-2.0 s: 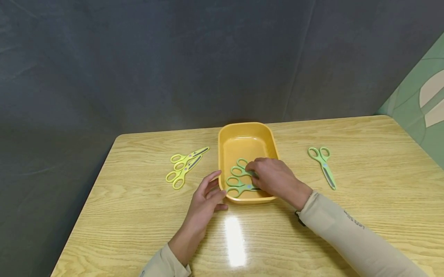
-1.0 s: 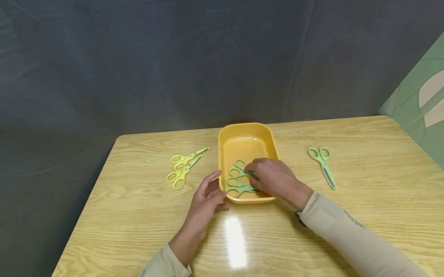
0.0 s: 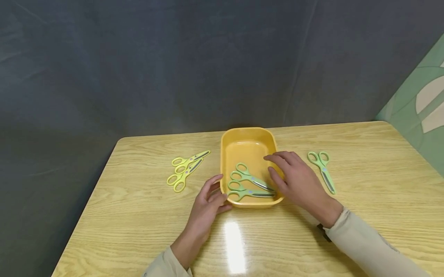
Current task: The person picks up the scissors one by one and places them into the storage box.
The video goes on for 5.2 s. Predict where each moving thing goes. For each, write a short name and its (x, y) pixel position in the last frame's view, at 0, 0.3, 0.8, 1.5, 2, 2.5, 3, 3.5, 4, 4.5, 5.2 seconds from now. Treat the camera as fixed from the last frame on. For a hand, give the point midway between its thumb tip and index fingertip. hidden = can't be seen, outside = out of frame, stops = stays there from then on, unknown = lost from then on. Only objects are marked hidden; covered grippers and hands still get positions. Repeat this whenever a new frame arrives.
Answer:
right hand: (273, 165) (288, 165) (305, 167) (326, 169) (329, 167) (327, 166) (327, 164) (324, 167) stops

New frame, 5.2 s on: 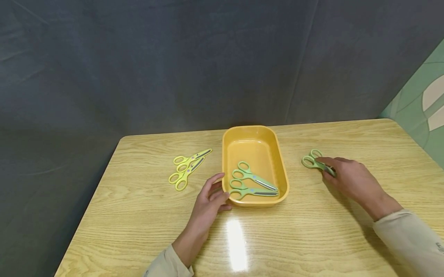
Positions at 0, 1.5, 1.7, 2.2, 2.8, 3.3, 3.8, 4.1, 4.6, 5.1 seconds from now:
green scissors: (321, 165) (307, 162) (302, 162) (287, 160) (267, 160) (255, 167) (250, 176) (250, 179) stops
right hand: (326, 167) (311, 165) (305, 164) (292, 163) (273, 165) (260, 171) (255, 178) (255, 181) (256, 184) (255, 186)

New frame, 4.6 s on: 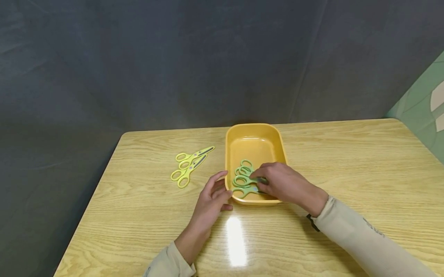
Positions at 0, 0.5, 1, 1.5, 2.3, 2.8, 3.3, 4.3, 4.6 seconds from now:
right hand: (259, 183) (258, 184) (258, 184) (258, 184) (261, 176) (275, 165) (287, 167) (291, 171) (291, 171)

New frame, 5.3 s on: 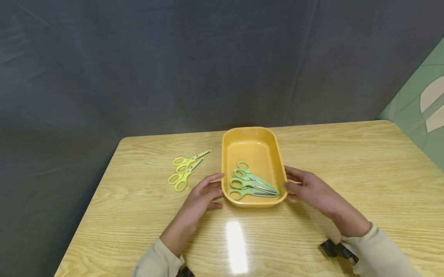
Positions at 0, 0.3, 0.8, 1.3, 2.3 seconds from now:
left hand: (228, 181) (219, 180) (195, 177) (193, 181) (194, 185)

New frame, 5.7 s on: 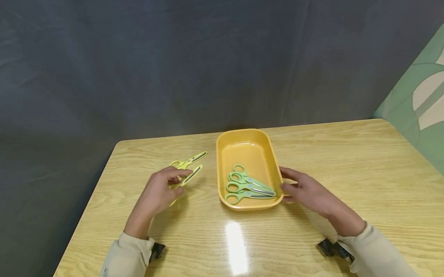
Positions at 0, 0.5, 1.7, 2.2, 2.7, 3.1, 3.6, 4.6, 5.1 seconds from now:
yellow scissors: (183, 182) (189, 179) (219, 161) (231, 165) (239, 167) (241, 174) (248, 182) (250, 191) (249, 195)
left hand: (192, 180) (199, 176) (227, 158) (240, 162) (247, 167) (250, 172) (256, 181) (256, 190) (255, 184)

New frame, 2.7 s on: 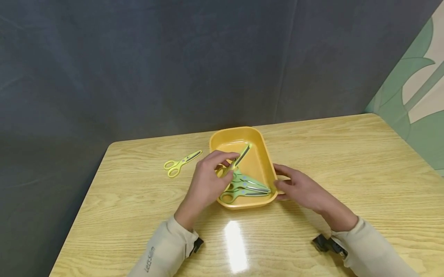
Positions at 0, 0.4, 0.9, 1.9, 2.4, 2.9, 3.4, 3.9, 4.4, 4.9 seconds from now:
yellow scissors: (232, 165) (235, 172) (243, 180) (245, 189) (243, 193) stops
left hand: (241, 164) (244, 170) (251, 179) (251, 187) (250, 182) (228, 164) (203, 160) (189, 163) stops

